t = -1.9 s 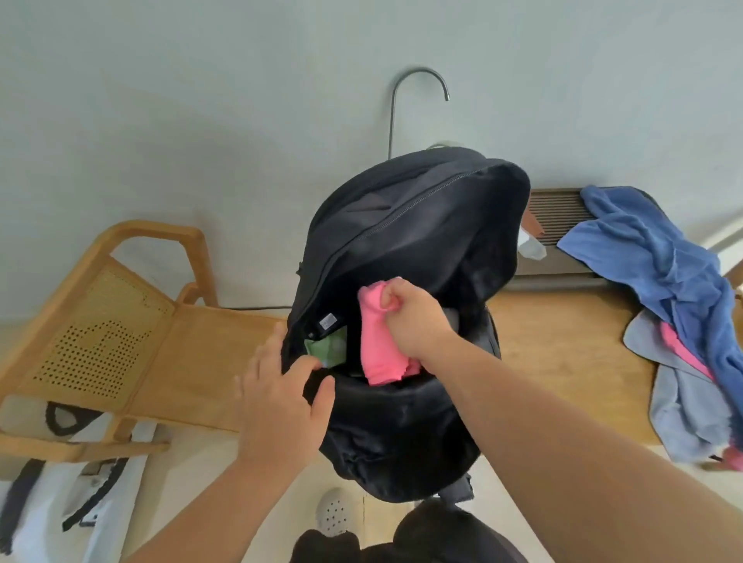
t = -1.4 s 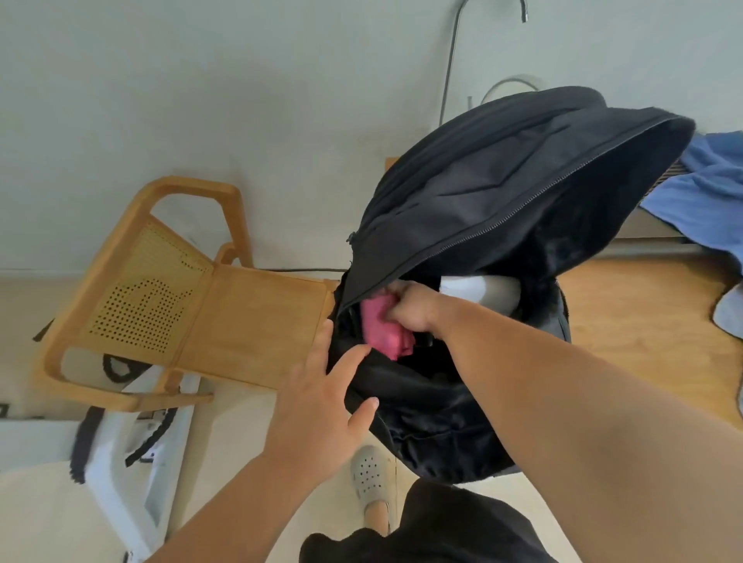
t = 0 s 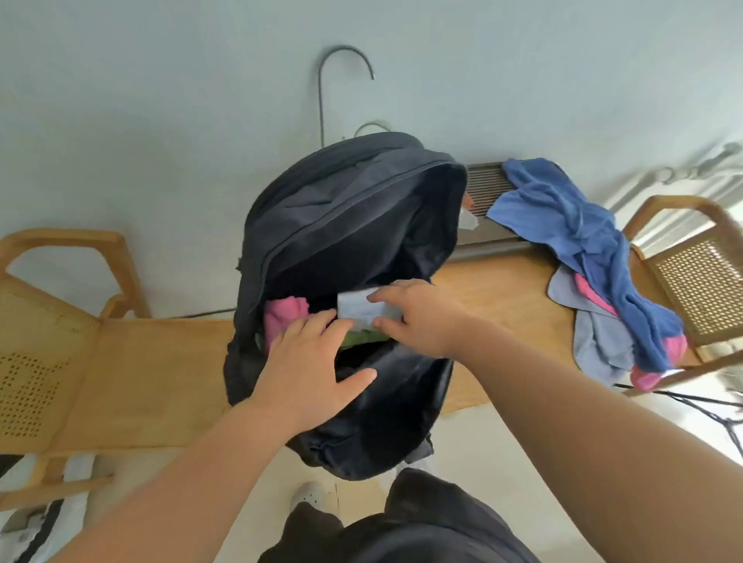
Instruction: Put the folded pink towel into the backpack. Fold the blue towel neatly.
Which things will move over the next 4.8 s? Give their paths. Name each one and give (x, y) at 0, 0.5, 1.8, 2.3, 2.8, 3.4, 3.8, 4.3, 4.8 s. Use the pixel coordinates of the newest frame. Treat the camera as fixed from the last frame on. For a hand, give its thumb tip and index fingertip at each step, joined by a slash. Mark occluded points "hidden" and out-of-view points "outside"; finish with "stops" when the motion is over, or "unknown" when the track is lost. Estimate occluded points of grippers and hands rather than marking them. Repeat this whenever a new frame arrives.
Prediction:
blue towel: (575, 250) (575, 250) (583, 251) (641, 257) (621, 338) (587, 356) (576, 388) (562, 342) (548, 313)
left hand: (373, 366)/(351, 321) (548, 319)/(523, 281) (594, 235)/(596, 227) (659, 220)/(658, 221) (710, 242)/(706, 263) (598, 326)/(602, 349) (531, 301)/(526, 323) (507, 298)/(515, 310) (491, 247)/(484, 259)
right hand: (375, 317)/(369, 295) (560, 311)/(555, 302) (641, 257)/(650, 260) (713, 224)/(731, 227) (702, 272)/(692, 270) (713, 355)/(690, 354) (682, 317)/(709, 326) (647, 271)/(658, 285) (614, 225)/(614, 239)

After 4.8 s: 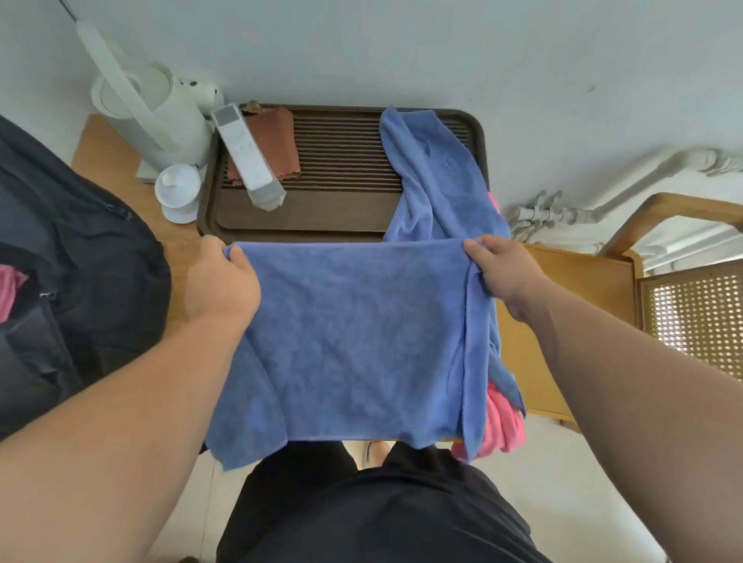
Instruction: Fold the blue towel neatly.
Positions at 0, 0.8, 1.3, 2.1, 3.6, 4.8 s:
blue towel: (354, 340) (353, 335) (370, 334) (377, 336) (350, 337) (291, 368)
left hand: (230, 246)/(227, 259) (437, 390)/(439, 330) (465, 397)/(458, 325) (237, 379)/(211, 368) (229, 390)/(229, 374) (156, 407)/(159, 400)
right hand: (464, 242)/(462, 263) (511, 293)/(506, 285) (514, 385)/(526, 356) (304, 366)/(303, 334) (297, 367)/(312, 355) (196, 272)/(190, 260)

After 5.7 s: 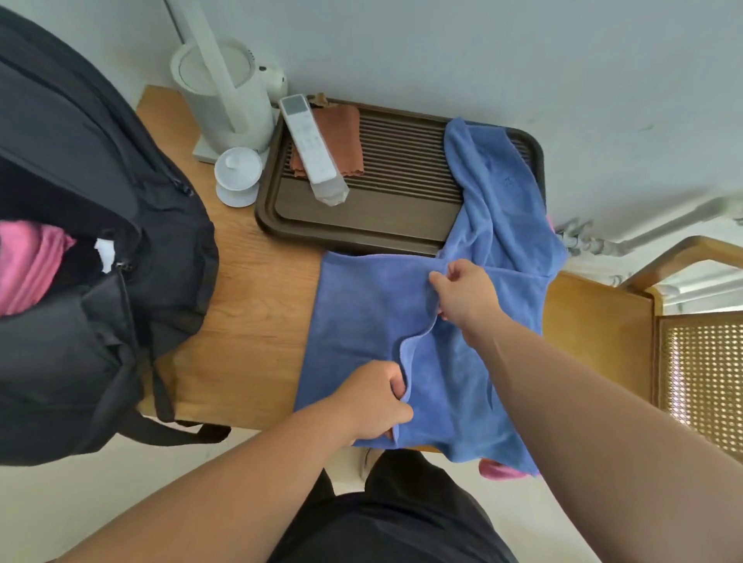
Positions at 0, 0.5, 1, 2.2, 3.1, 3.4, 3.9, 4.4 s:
blue towel: (424, 354) (431, 354) (418, 339) (334, 347) (332, 349) (328, 351) (319, 359) (361, 353)
left hand: (398, 408)/(398, 399) (318, 362)/(296, 358) (297, 395)/(287, 399) (331, 393)/(317, 395) (311, 415)/(304, 423) (300, 415)/(296, 421) (284, 417)/(280, 421) (420, 424)/(422, 428)
right hand: (434, 274)/(448, 284) (340, 317)/(336, 285) (308, 306)/(323, 285) (357, 324)/(364, 300) (337, 330)/(345, 307) (327, 322)/(340, 302) (336, 305)/(336, 287) (445, 304)/(432, 296)

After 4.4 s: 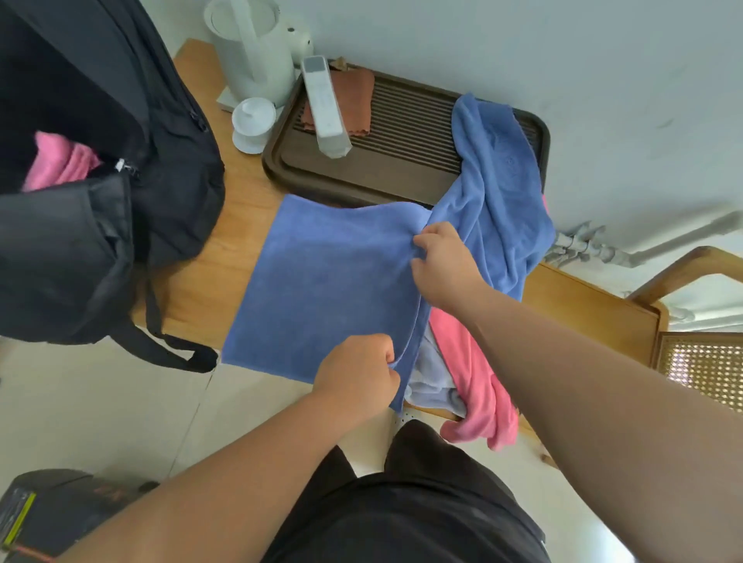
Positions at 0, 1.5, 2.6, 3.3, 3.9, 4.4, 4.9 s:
blue towel: (334, 290) (340, 301) (340, 310) (338, 260) (336, 261) (334, 268) (336, 269)
left hand: (379, 363)/(380, 367) (317, 247)/(310, 219) (293, 231)/(298, 226) (280, 158)/(285, 163) (241, 253)/(249, 258) (254, 278)/(257, 272) (313, 265)/(309, 221)
right hand: (422, 259)/(413, 252) (423, 257)/(432, 241) (434, 260)/(430, 266) (467, 199)/(459, 204) (416, 312)/(410, 309) (362, 321)/(387, 321) (342, 270)/(378, 238)

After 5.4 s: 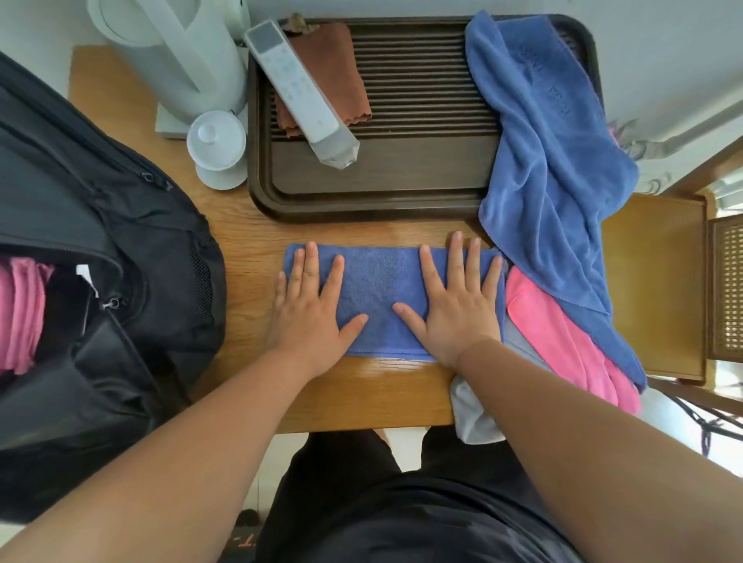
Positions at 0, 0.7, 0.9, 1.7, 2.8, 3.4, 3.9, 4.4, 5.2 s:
blue towel: (389, 302) (386, 301) (383, 312) (411, 312) (417, 309) (373, 343) (374, 344) (370, 324) (362, 332)
left hand: (363, 311)/(335, 253) (316, 283)/(305, 288) (305, 301)/(280, 278) (414, 293)/(424, 272) (451, 335)/(392, 264) (355, 344)/(313, 291) (353, 333)/(336, 316) (352, 343)/(343, 288) (356, 350)/(341, 299)
right hand: (397, 299)/(430, 246) (359, 308)/(390, 253) (361, 349)/(382, 280) (454, 323)/(441, 302) (441, 322)/(426, 276) (401, 338)/(420, 335) (392, 317)/(386, 284) (415, 321)/(385, 283) (368, 329)/(369, 278)

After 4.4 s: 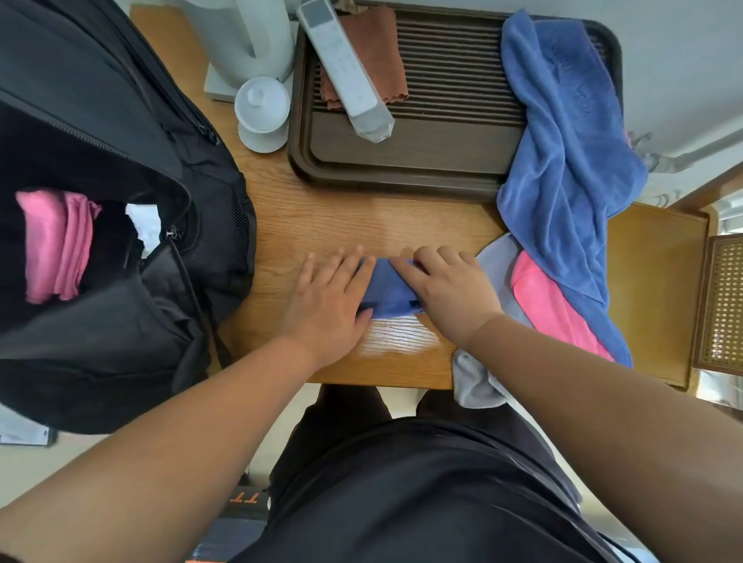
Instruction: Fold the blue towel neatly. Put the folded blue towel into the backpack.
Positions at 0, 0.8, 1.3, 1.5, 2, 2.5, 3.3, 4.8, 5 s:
blue towel: (387, 290) (382, 294) (397, 303) (403, 289) (396, 244) (271, 251) (154, 232) (80, 224) (77, 232)
left hand: (370, 305)/(366, 255) (374, 310)/(364, 263) (384, 326)/(368, 309) (400, 328)/(380, 307) (438, 315)/(406, 286) (178, 326)/(164, 272) outside outside outside
right hand: (428, 293)/(405, 255) (385, 295)/(389, 249) (409, 324)/(423, 303) (439, 309)/(444, 260) (468, 232)/(419, 223) (212, 247)/(210, 209) (62, 203)/(96, 182) outside (36, 288)/(43, 265)

